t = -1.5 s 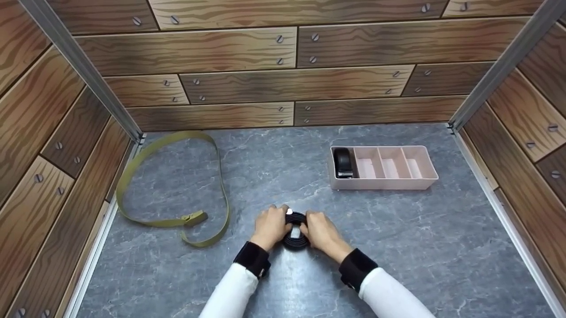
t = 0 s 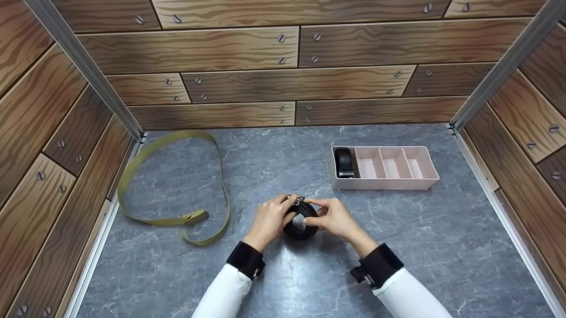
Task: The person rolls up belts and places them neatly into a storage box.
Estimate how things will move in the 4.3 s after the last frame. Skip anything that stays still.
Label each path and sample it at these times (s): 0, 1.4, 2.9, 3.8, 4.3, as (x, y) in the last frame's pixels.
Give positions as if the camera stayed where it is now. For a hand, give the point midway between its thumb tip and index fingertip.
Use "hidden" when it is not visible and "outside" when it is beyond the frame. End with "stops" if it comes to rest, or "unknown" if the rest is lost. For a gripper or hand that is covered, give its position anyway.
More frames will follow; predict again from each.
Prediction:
rolled black leather belt: (301, 220) (367, 182) (366, 161) (365, 161) (359, 154)
left hand: (305, 206) (343, 201) (344, 193) (343, 198) (302, 209)
right hand: (311, 214) (378, 181) (376, 162) (373, 162) (361, 157)

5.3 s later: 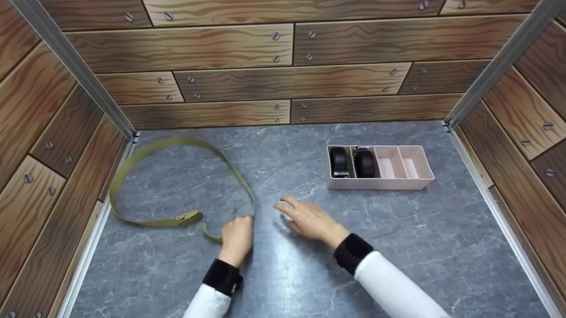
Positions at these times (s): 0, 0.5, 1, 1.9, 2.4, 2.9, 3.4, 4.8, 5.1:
olive green canvas belt: (168, 142) (192, 160) (242, 167) (260, 163) (259, 161) (258, 154) (256, 152) stops
left hand: (258, 228) (283, 241) (265, 238) (247, 229) (275, 239) (278, 228) (278, 230) (289, 237) (290, 235)
right hand: (290, 217) (295, 233) (324, 218) (329, 221) (324, 217) (301, 233) (301, 230) (290, 236) (290, 236)

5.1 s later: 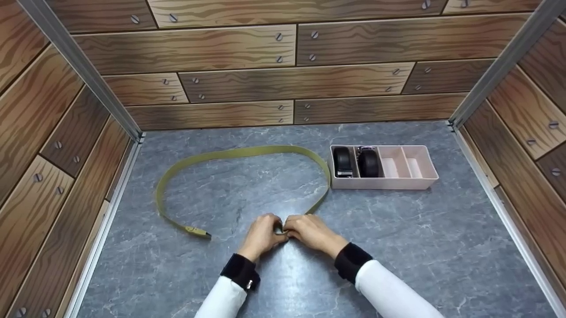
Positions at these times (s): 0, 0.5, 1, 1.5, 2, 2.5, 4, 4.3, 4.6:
olive green canvas belt: (261, 149) (260, 150) (260, 150) (261, 150) (261, 150) (262, 150) (269, 152) (275, 153) (280, 156)
left hand: (293, 235) (293, 233) (288, 228) (287, 228) (289, 227) (290, 229) (294, 233) (290, 228) (285, 224)

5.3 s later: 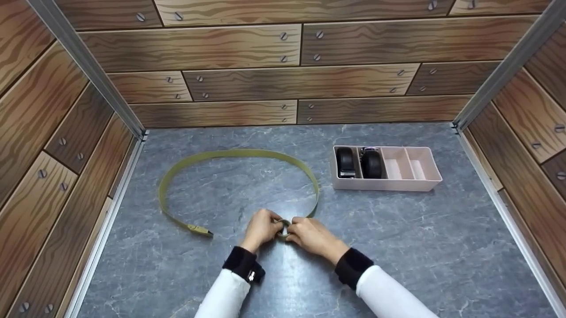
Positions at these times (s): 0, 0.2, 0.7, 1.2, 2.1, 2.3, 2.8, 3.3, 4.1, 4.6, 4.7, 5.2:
olive green canvas belt: (289, 159) (291, 162) (294, 166) (296, 170) (298, 180) (298, 183) (297, 190) (298, 195) (300, 202) (300, 206) stops

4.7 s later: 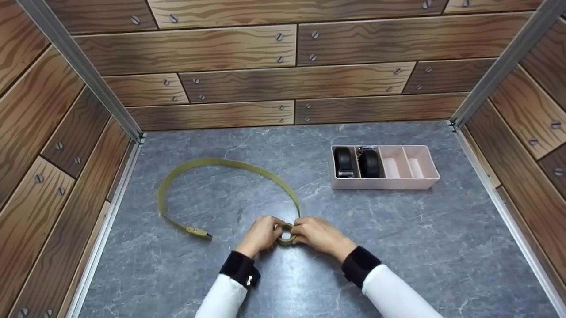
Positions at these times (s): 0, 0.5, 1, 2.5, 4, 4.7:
olive green canvas belt: (299, 208) (300, 211) (300, 213) (290, 227) stops

